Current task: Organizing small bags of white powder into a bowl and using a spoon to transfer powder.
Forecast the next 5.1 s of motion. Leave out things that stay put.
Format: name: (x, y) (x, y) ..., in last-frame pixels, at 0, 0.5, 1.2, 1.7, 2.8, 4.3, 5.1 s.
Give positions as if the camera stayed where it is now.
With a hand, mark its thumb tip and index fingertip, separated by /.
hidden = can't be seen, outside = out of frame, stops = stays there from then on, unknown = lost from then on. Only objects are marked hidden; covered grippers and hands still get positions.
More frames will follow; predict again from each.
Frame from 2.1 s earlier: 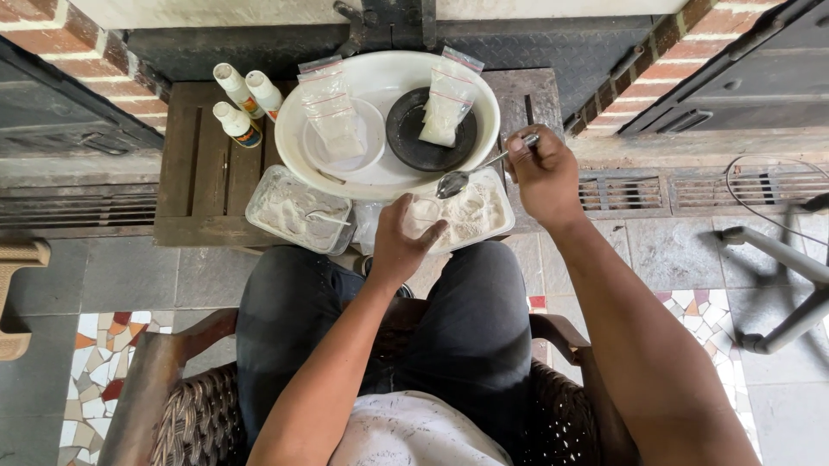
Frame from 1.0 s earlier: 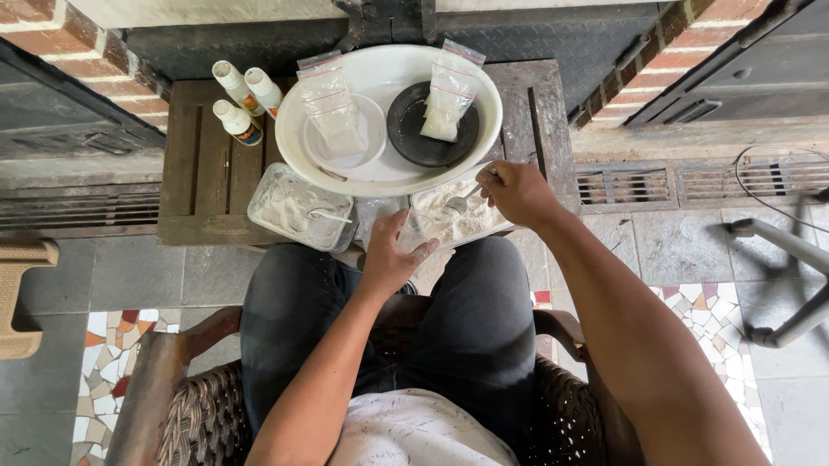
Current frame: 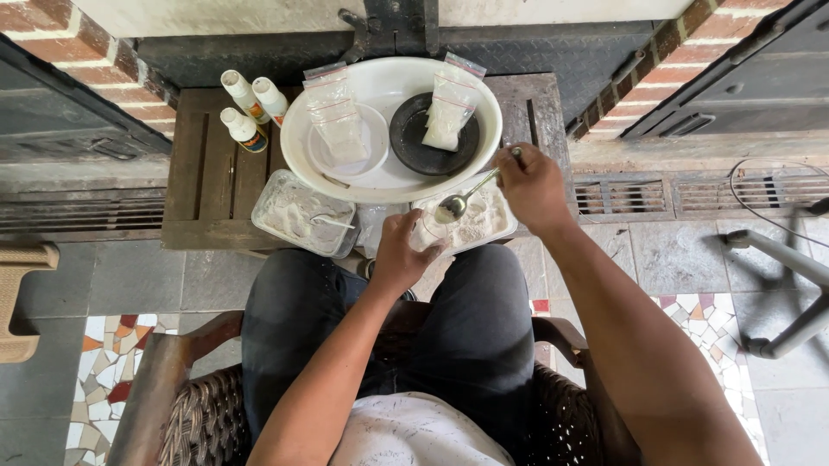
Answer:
metal spoon: (478, 186) (451, 203) (446, 203) (491, 191) (494, 198) (475, 186) (474, 180)
small clear zip bag: (431, 230) (426, 229) (422, 227) (411, 229) (421, 237) (429, 230) (403, 228)
left hand: (443, 248)/(421, 211) (450, 235)/(420, 206) (447, 231)/(416, 200) (433, 238)/(397, 211) (440, 250)/(410, 219) (450, 248)/(419, 209) (430, 239)/(393, 210)
right hand: (506, 158)/(494, 171) (466, 188)/(464, 192) (464, 186)/(463, 190) (500, 172)/(497, 175) (501, 183)/(500, 186) (505, 158)/(494, 172) (496, 166)/(492, 171)

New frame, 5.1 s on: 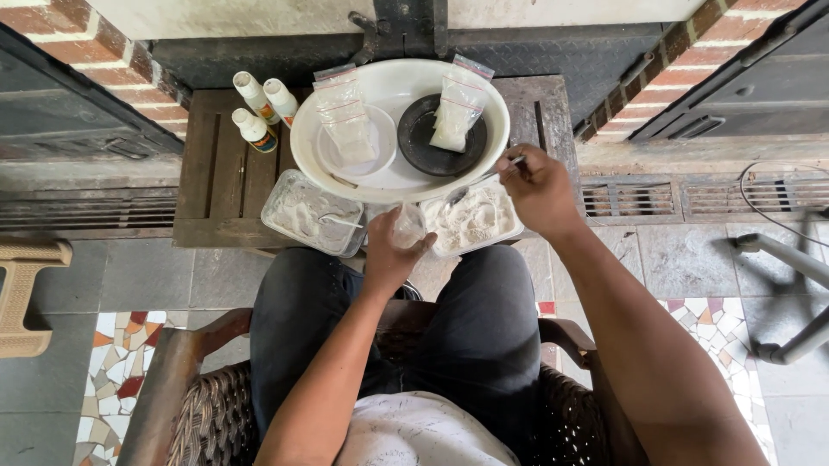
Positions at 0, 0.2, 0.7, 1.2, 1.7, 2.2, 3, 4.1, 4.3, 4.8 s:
metal spoon: (481, 180) (467, 193) (450, 202) (457, 204) (467, 202) (474, 197) (498, 188) (477, 201) (477, 197) (485, 194)
right hand: (503, 166)/(499, 171) (481, 187)/(479, 187) (456, 207)/(453, 205) (467, 206)/(463, 205) (478, 202)/(475, 201) (485, 203)/(480, 199) (505, 181)/(504, 181) (487, 191)/(485, 196) (485, 188)/(483, 191) (493, 185)/(492, 185)

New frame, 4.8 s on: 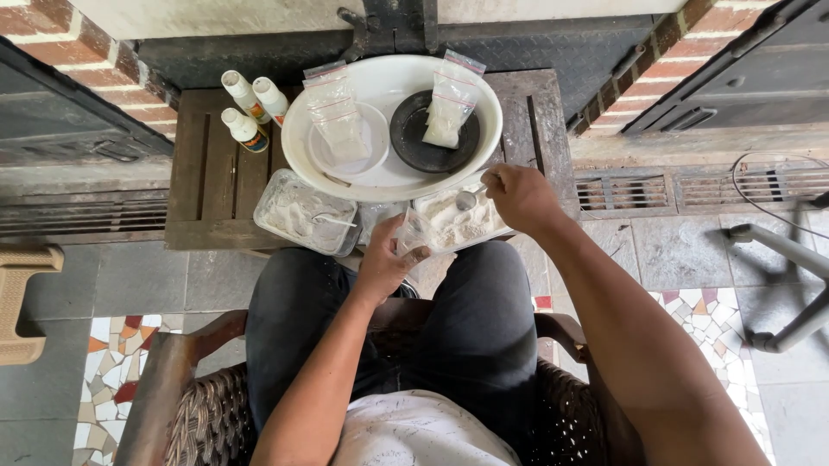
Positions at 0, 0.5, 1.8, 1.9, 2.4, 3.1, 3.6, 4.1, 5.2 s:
metal spoon: (479, 190) (480, 191) (476, 198) (478, 198) (499, 184) (471, 189) (463, 190) (485, 198) (492, 197)
left hand: (429, 246)/(401, 215) (427, 245)/(404, 214) (429, 246)/(405, 213) (429, 246)/(405, 214) (440, 251)/(412, 213) (449, 245)/(421, 205) (439, 232)/(416, 203) (424, 238)/(402, 212) (419, 230)/(409, 212)
right hand: (488, 182)/(487, 182) (491, 180)/(489, 182) (490, 186)/(483, 193) (491, 184)/(486, 191) (526, 157)/(514, 171) (500, 163)/(486, 178) (483, 172)/(477, 180) (496, 184)/(493, 189) (501, 182)/(500, 188)

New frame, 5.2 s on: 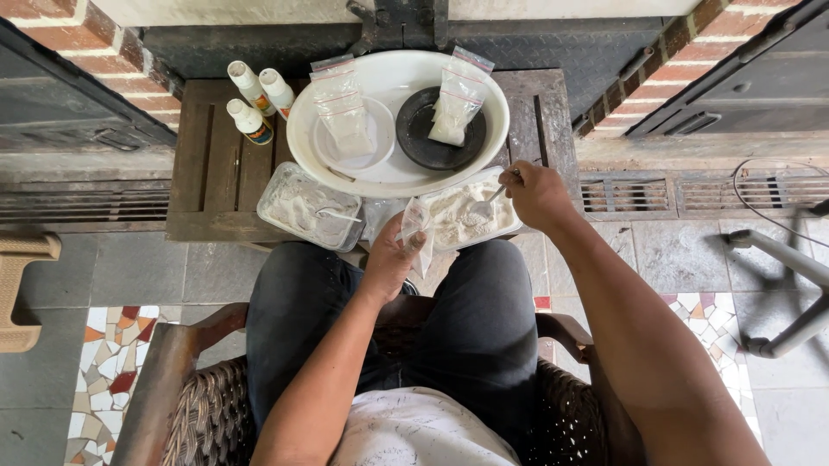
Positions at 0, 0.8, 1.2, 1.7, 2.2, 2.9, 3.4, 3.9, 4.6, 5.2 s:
metal spoon: (496, 194) (510, 183) (498, 177) (471, 190) (464, 193) (464, 198) (491, 181) (492, 184) (493, 184) (484, 183)
left hand: (423, 226)/(413, 207) (435, 239)/(411, 209) (446, 243)/(422, 206) (455, 236)/(431, 201) (445, 233)/(422, 206) (426, 241)/(404, 219) (427, 248)/(405, 219) (429, 253)/(410, 219) (433, 257)/(408, 220) (438, 253)/(411, 217)
right hand: (506, 179)/(504, 186) (536, 157)/(525, 170) (539, 144)/(520, 161) (490, 169)/(481, 182) (483, 178)/(480, 187) (473, 188)/(472, 190) (505, 171)/(503, 171) (506, 171)/(506, 172) (512, 168)/(508, 175) (517, 157)/(503, 169)

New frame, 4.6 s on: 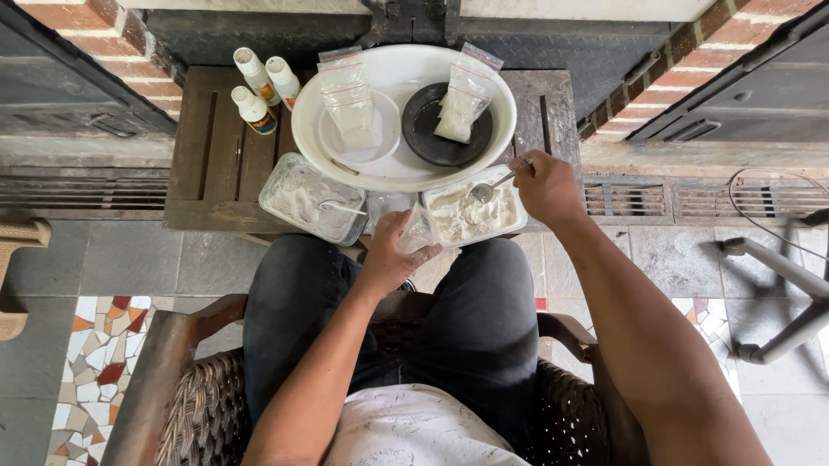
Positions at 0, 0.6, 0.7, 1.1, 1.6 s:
metal spoon: (500, 181) (493, 179) (487, 184) (466, 196) (489, 182)
left hand: (438, 252)/(413, 215) (443, 249)/(416, 212) (443, 248)/(416, 210) (452, 243)/(426, 206) (434, 239)/(406, 206)
right hand: (520, 166)/(515, 172) (528, 154)/(513, 165) (522, 156)/(507, 168) (487, 178)/(476, 185) (504, 163)/(504, 173)

